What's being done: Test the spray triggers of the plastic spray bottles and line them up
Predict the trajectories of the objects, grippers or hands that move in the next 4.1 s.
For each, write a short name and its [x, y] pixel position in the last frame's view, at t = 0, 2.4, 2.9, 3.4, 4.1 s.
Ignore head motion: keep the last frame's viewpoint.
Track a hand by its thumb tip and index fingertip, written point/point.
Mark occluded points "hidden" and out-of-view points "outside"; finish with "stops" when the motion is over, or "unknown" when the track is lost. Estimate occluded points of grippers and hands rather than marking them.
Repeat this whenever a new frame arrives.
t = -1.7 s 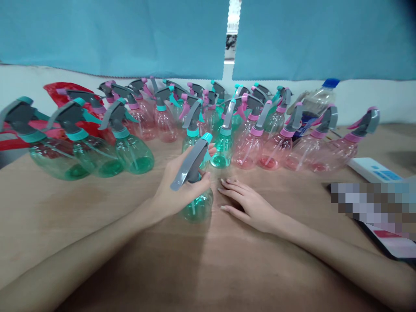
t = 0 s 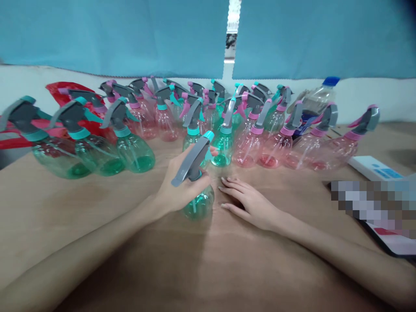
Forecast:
green spray bottle with grey trigger head: [197, 180] [165, 150] [162, 146] stops
right hand: [225, 207]/[219, 189] [157, 163]/[170, 139] [180, 168]/[184, 152] [196, 154]/[204, 133] [185, 157]/[199, 137]

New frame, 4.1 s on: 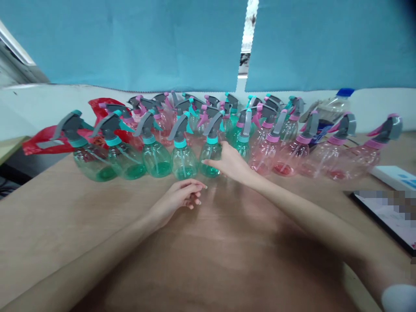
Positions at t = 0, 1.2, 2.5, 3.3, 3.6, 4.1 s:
green spray bottle with grey trigger head: [212, 150] [232, 196] [183, 198] [230, 186] stops
left hand: [204, 187]/[205, 190] [244, 181]/[246, 164] [195, 181]/[200, 161] [241, 175]/[250, 159] [241, 177]/[250, 163] [238, 178]/[244, 173]
right hand: [204, 162]/[216, 144] [250, 225]/[240, 199] [208, 187]/[208, 166] [250, 210]/[241, 192] stops

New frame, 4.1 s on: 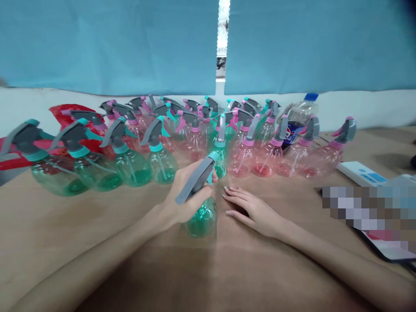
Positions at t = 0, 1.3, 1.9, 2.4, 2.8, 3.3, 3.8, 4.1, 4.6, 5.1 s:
left hand: [209, 189]/[215, 183] [217, 183]/[221, 172] stops

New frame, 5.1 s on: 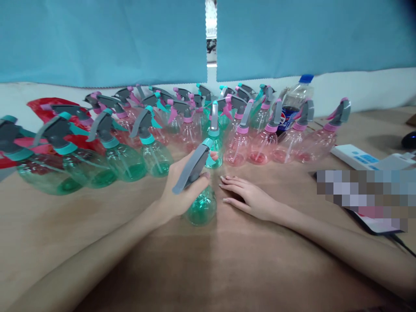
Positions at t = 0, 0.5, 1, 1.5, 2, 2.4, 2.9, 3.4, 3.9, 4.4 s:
left hand: [209, 175]/[215, 158] [208, 176]/[216, 160] [206, 178]/[214, 161] [204, 176]/[210, 170] [205, 178]/[213, 161] [206, 174]/[211, 153] [205, 175]/[212, 155] stops

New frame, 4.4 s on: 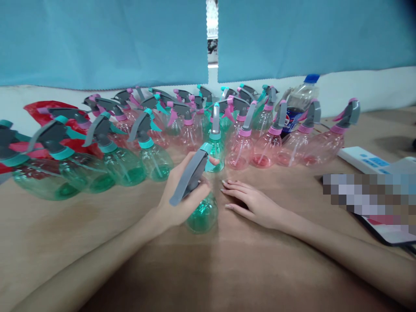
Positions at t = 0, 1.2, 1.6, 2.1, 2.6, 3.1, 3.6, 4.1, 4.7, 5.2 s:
left hand: [208, 185]/[217, 162] [207, 183]/[213, 160] [209, 184]/[215, 161] [209, 183]/[216, 162] [208, 182]/[215, 164] [209, 181]/[216, 165] [207, 183]/[213, 177] [209, 182]/[217, 168] [211, 182]/[216, 162] [215, 180]/[210, 159]
right hand: [229, 208]/[220, 192] [228, 208]/[219, 193] [228, 207]/[219, 192] [228, 207]/[220, 192] [228, 208]/[220, 193] [228, 207]/[220, 193] [228, 208]/[220, 193] [228, 208]/[220, 193] [228, 207]/[219, 195] [212, 238]/[206, 191]

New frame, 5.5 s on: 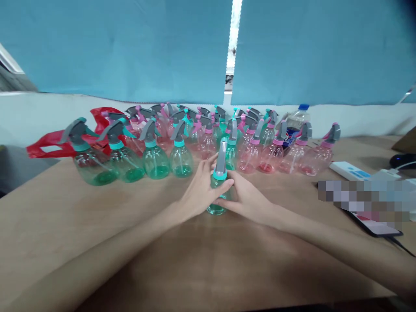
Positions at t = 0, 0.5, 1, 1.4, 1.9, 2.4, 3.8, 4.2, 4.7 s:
green spray bottle with grey trigger head: [218, 183] [206, 161] [205, 154] [205, 150] stops
green spray bottle with grey trigger head: [231, 148] [231, 148] [231, 148] [231, 148] [229, 150] [235, 163] [221, 178] stops
left hand: [231, 182]/[222, 159] [181, 189]/[183, 178] [192, 195]/[198, 190] [208, 193]/[214, 190] [223, 197]/[230, 196] [227, 180]/[225, 174] [228, 169]/[234, 159] [228, 169]/[234, 160] [226, 168]/[230, 165]
right hand: [214, 199]/[216, 175] [198, 171]/[209, 159] [198, 161]/[209, 149] [219, 161]/[221, 156] [223, 154]/[229, 144] [229, 168]/[237, 158] [240, 208]/[232, 189] [241, 206]/[232, 189] [241, 203]/[233, 188]

